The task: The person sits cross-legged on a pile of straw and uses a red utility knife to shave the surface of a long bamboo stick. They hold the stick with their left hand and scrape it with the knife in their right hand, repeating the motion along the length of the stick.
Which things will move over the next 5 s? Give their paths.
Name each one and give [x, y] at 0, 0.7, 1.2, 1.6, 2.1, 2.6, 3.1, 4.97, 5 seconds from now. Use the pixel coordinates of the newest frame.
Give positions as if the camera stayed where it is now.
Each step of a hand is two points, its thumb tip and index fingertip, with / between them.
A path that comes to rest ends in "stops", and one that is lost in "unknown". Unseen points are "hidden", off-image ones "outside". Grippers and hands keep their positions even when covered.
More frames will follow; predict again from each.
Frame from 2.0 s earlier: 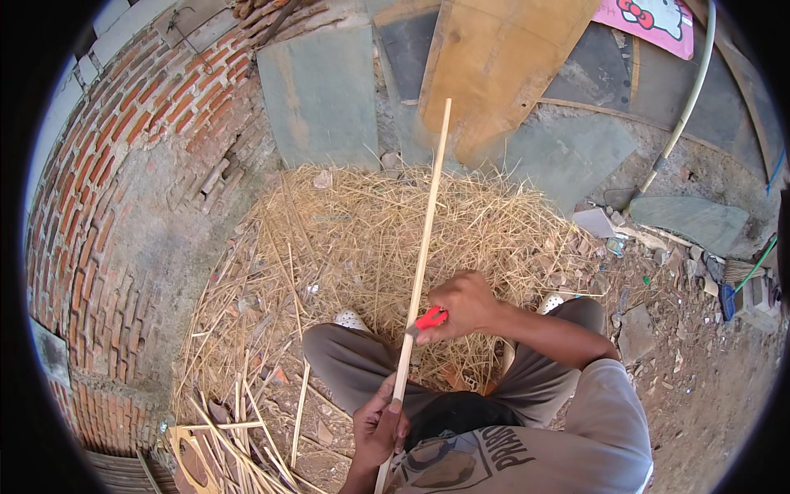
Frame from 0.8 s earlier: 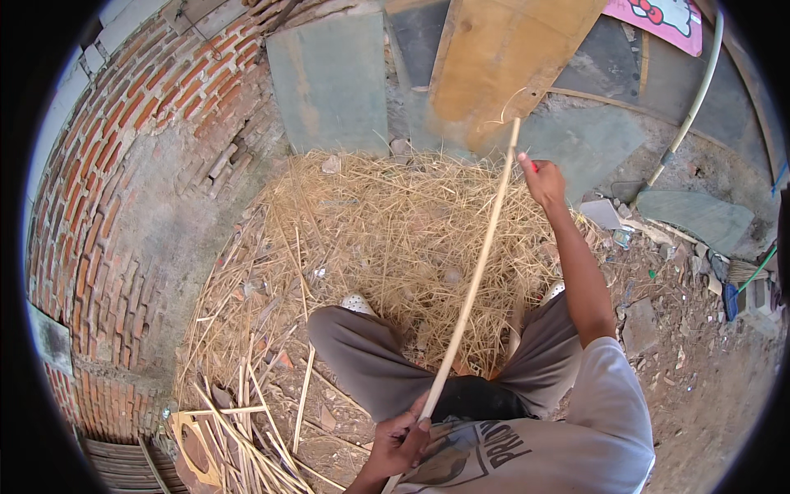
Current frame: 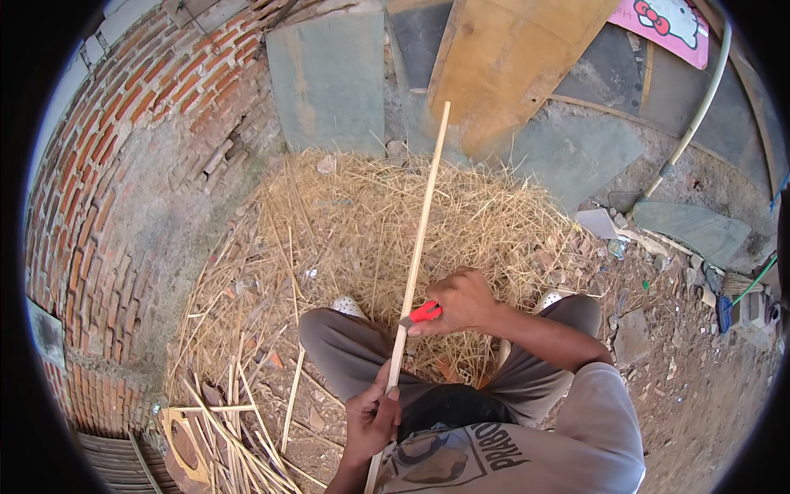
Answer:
long bamboo stick: [409, 299] [419, 311] [409, 315] [407, 308] [421, 303] [463, 327] [414, 312] [413, 299] [413, 300]
red utility knife: [426, 312] [457, 231] [469, 235] [434, 282] [456, 238] [543, 180] [448, 259] [436, 288] [438, 285]
left hand: [394, 392]/[392, 363] [403, 403]/[404, 376] [393, 410]/[393, 379] [390, 387]/[395, 359] [401, 395]/[407, 365] [409, 430]/[416, 402] [393, 411]/[396, 382] [398, 384]/[401, 356] [398, 384]/[401, 355]
right hand: [413, 330]/[448, 301] [438, 241]/[471, 238] [451, 239]/[473, 247] [416, 310]/[451, 288] [440, 245]/[475, 245] [520, 167]/[530, 194] [429, 278]/[463, 265] [423, 307]/[458, 282] [423, 303]/[458, 279]

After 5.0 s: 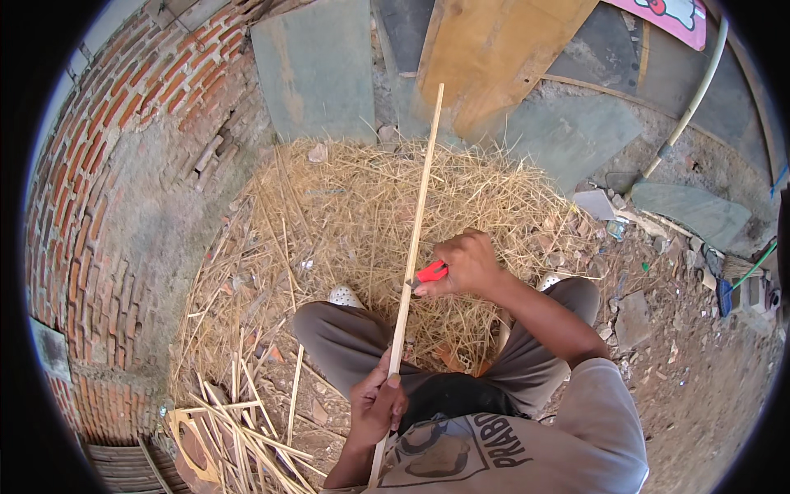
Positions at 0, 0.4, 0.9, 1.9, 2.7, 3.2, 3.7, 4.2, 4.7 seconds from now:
long bamboo stick: [406, 290] [422, 295] [462, 311] [419, 293] [404, 303] [405, 301] [436, 313] [415, 313] [426, 318]
red utility knife: [432, 273] [464, 205] [533, 161] [455, 223] [430, 288] [430, 272] [488, 196] [444, 242] [460, 211]
left hand: [394, 378]/[396, 348] [402, 394]/[404, 362] [413, 421]/[418, 392] [408, 385]/[404, 353] [391, 398]/[390, 369] [399, 389]/[396, 360] [411, 411]/[410, 382] [402, 401]/[399, 374] [415, 411]/[412, 381]
right hand: [417, 292]/[453, 266] [445, 216]/[476, 213] [503, 149]/[516, 179] [436, 235]/[469, 232] [414, 303]/[445, 283] [413, 294]/[448, 269] [463, 194]/[484, 219] [420, 265]/[453, 259] [445, 209]/[476, 225]

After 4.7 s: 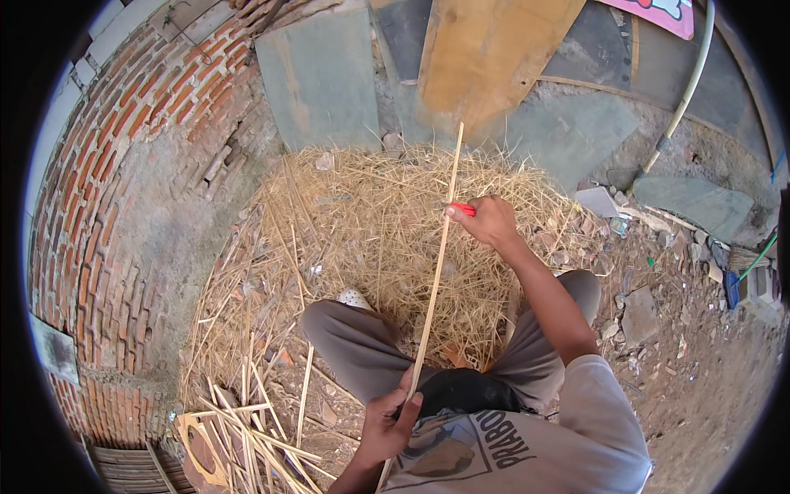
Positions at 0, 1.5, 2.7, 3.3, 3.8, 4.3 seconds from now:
long bamboo stick: [431, 309] [412, 313] [407, 306] [413, 301] [432, 314] [406, 304]
red utility knife: [463, 209] [443, 247] [437, 233] [430, 296] [482, 194] [433, 263]
left hand: [420, 401]/[417, 370] [403, 396]/[400, 364] [395, 389]/[397, 367] [404, 384]/[399, 359] [409, 401]/[410, 375] [402, 379]/[401, 353]
right hand: [448, 206]/[479, 223] [424, 264]/[458, 258] [415, 257]/[454, 251] [418, 302]/[454, 285] [460, 195]/[491, 217] [420, 278]/[453, 263]

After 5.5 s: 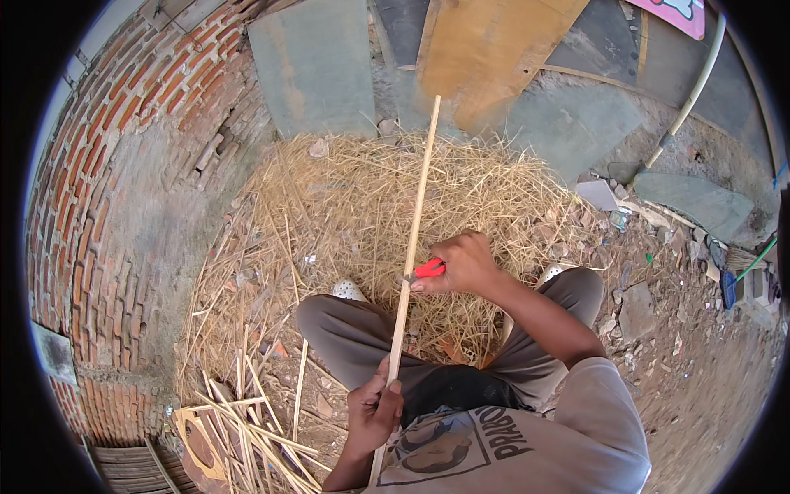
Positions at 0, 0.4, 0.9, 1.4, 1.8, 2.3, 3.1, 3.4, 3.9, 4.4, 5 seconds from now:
long bamboo stick: [405, 294] [425, 300] [404, 303] [409, 295] [416, 301] [440, 312] [405, 296] [400, 306] [414, 303] [451, 318] [397, 294]
red utility knife: [428, 269] [464, 203] [477, 203] [436, 256] [449, 225] [498, 183] [434, 248] [422, 282] [446, 227] [511, 175] [448, 250]
left hand: [396, 385]/[394, 355] [409, 398]/[412, 371] [395, 404]/[394, 376] [398, 389]/[397, 360] [408, 394]/[405, 366] [412, 414]/[412, 386] [403, 390]/[402, 363] [393, 392]/[392, 366] [402, 392]/[402, 366] [416, 420]/[420, 394] [383, 395]/[389, 365]
right hand: [415, 282]/[451, 263] [446, 209]/[475, 213] [458, 206]/[478, 220] [418, 278]/[449, 263] [433, 235]/[460, 232] [470, 177]/[487, 206] [424, 248]/[454, 245] [410, 292]/[439, 279] [428, 239]/[459, 239] [491, 165]/[502, 196] [423, 268]/[448, 264]

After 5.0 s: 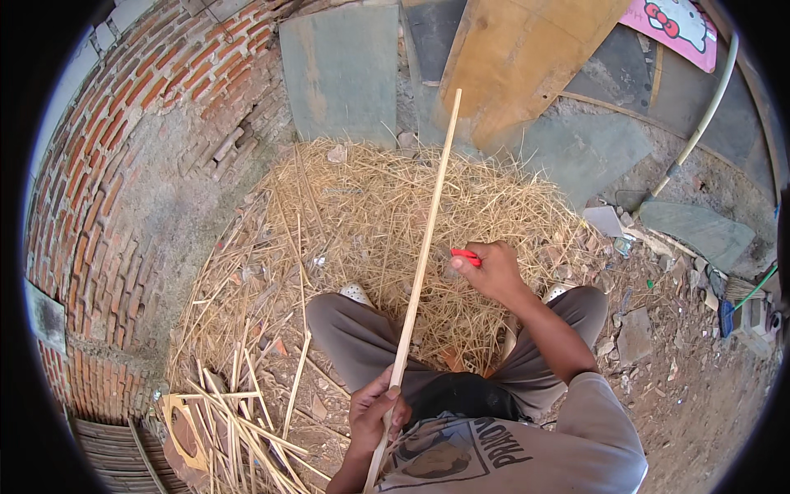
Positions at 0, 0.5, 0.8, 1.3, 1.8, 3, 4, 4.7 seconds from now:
long bamboo stick: [416, 293] [421, 290] [437, 306] [421, 301] [436, 306] [430, 289] [440, 294] [448, 308]
red utility knife: [465, 257] [440, 292] [476, 220] [458, 217] [479, 211] [465, 244] [477, 223] [509, 207]
left hand: [393, 390]/[401, 361] [402, 385]/[407, 358] [410, 392]/[414, 364] [400, 387]/[403, 360] [413, 394]/[418, 371] [404, 376]/[412, 353] [415, 385]/[425, 361] [409, 413]/[413, 386]
right hand: [442, 272]/[464, 271] [425, 304]/[462, 289] [446, 238]/[478, 247] [437, 228]/[468, 232] [462, 214]/[487, 224] [444, 260]/[473, 256] [462, 227]/[487, 230] [494, 201]/[511, 222]

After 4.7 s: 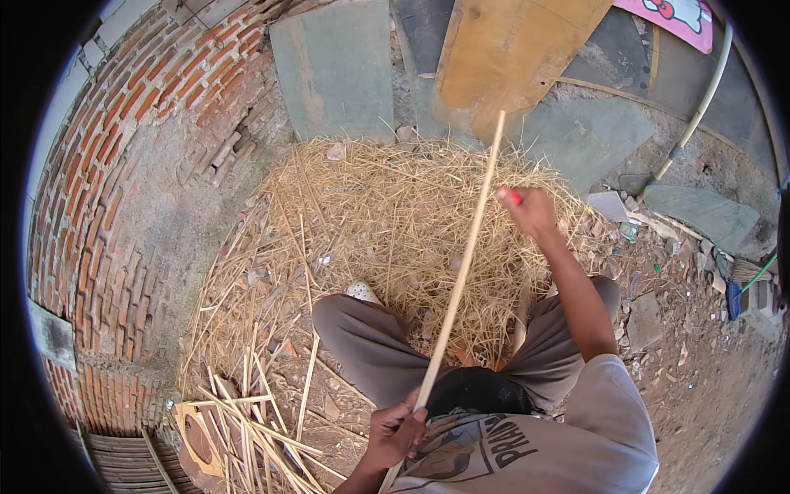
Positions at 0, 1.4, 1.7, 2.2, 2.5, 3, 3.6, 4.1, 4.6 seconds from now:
long bamboo stick: [454, 304] [468, 309] [427, 304] [430, 301] [442, 301] [475, 318] [501, 307] [453, 296] [467, 308]
red utility knife: [511, 196] [529, 182] [451, 276] [456, 263] [475, 222] [526, 183] [480, 218] [497, 209] [507, 200]
left hand: [420, 413]/[423, 385] [428, 416]/[436, 393] [413, 392]/[417, 368] [417, 391]/[420, 364] [423, 395]/[426, 367] [431, 422]/[438, 395] [439, 423]/[448, 396] [422, 412]/[425, 383] [430, 429]/[436, 397]
right hand: [496, 191]/[514, 212] [508, 170]/[522, 202] [438, 284]/[469, 272] [442, 279]/[471, 264] [457, 235]/[485, 234] [505, 173]/[520, 205] [466, 220]/[489, 239] [480, 212]/[500, 223] [494, 193]/[514, 209]

